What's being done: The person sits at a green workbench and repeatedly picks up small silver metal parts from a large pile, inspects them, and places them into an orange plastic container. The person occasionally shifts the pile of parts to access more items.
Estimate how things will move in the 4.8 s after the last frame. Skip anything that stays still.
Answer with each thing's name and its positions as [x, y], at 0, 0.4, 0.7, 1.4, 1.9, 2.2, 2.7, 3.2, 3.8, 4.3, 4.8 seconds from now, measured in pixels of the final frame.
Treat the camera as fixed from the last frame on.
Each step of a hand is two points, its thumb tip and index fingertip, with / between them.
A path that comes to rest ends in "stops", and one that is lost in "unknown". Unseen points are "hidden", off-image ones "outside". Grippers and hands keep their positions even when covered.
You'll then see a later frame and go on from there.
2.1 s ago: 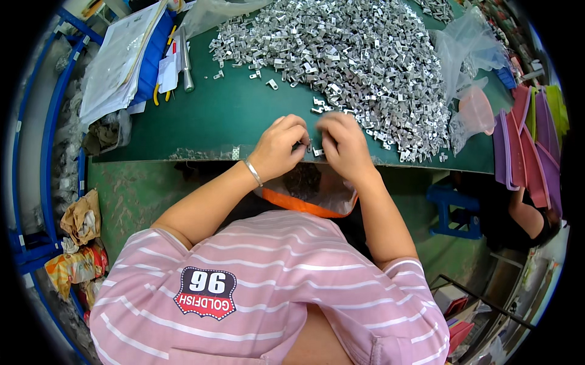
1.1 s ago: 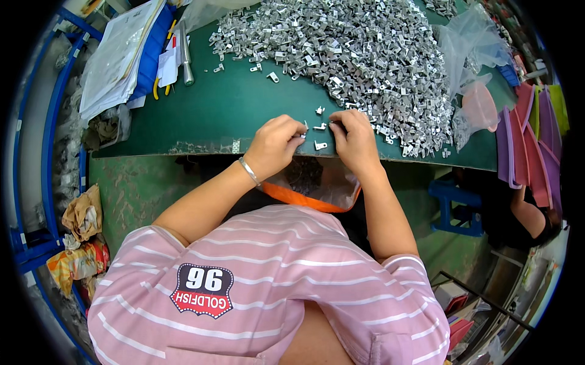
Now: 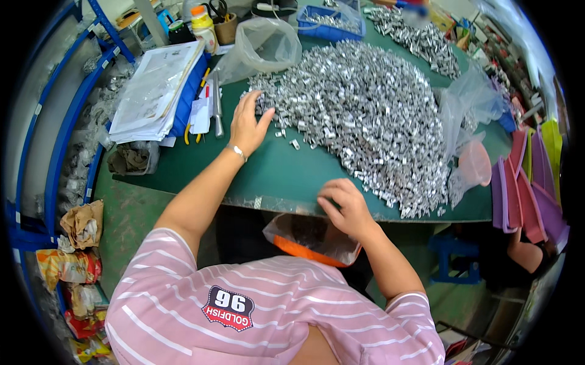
clear plastic bag: [261, 49] [261, 49] [261, 49] [261, 49] [258, 47] [240, 23] [249, 76] stops
pile of small silver metal parts: [366, 109] [368, 99] [365, 98] [356, 103] [356, 107] [356, 107] [358, 108] [361, 112] stops
left hand: [269, 111]/[258, 96] [264, 84]/[258, 83] [267, 92]/[266, 95] [325, 116]/[325, 112] [282, 56]/[293, 70] [253, 35]/[266, 41] [285, 75]/[287, 71] [297, 91]/[296, 88] [302, 105]/[305, 103] [341, 116]/[338, 119] [288, 120]/[275, 112]
right hand: [319, 201]/[320, 195] [275, 110]/[280, 91] [275, 120]/[283, 101] [324, 143]/[320, 123] [355, 152]/[357, 117] [356, 154]/[356, 119] unknown

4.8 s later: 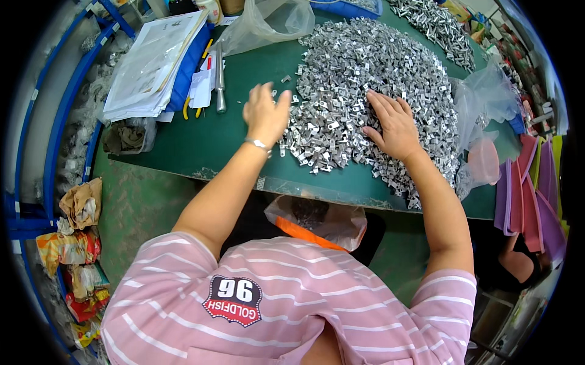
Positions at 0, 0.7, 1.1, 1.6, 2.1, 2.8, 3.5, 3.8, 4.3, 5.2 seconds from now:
pile of small silver metal parts: [373, 96] [373, 114] [372, 125] stops
small silver metal bracket: hidden hidden hidden [324, 177] [324, 178] [327, 181] [329, 190] [325, 189] [321, 190] hidden
left hand: [295, 95]/[281, 86] [307, 138]/[300, 118] [317, 177]/[319, 165] [320, 185]/[318, 177] [319, 183]/[320, 177] [323, 185]/[325, 177] [322, 186]/[325, 184] [316, 183]/[319, 180] [312, 186]/[311, 182] [321, 204]/[321, 195]
right hand: [366, 127]/[370, 92] [328, 173]/[321, 153] [351, 182]/[350, 165] [349, 171]/[352, 164] [342, 172]/[344, 167] [361, 183]/[361, 176] [358, 179]/[357, 172] [376, 181]/[370, 171] [328, 194]/[331, 183] [330, 210]/[329, 200]

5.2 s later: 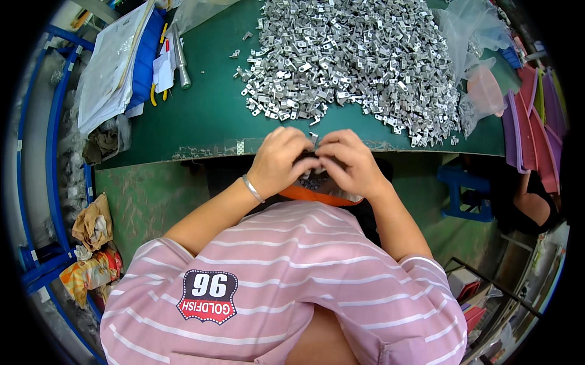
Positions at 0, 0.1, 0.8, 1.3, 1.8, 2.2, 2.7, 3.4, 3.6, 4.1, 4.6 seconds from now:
small silver metal bracket: hidden hidden hidden hidden hidden [302, 134] [308, 136] [304, 137] [308, 144] [316, 156] hidden
left hand: [312, 157]/[310, 147] [309, 132]/[306, 124] [301, 138]/[301, 126] [316, 150]/[314, 141] [289, 135]/[287, 116] [295, 138]/[294, 126] [304, 139]/[303, 130] [294, 147]/[297, 143] [298, 152]/[302, 145] [309, 167]/[311, 158] [318, 139]/[319, 133]
right hand: [323, 162]/[320, 151] [325, 134]/[323, 124] [335, 123]/[338, 118] [322, 119]/[322, 114] [312, 140]/[308, 127] [337, 132]/[330, 122] [324, 131]/[322, 120] [315, 133]/[317, 130] [319, 125]/[320, 121] [326, 165]/[323, 157] [338, 138]/[339, 131]

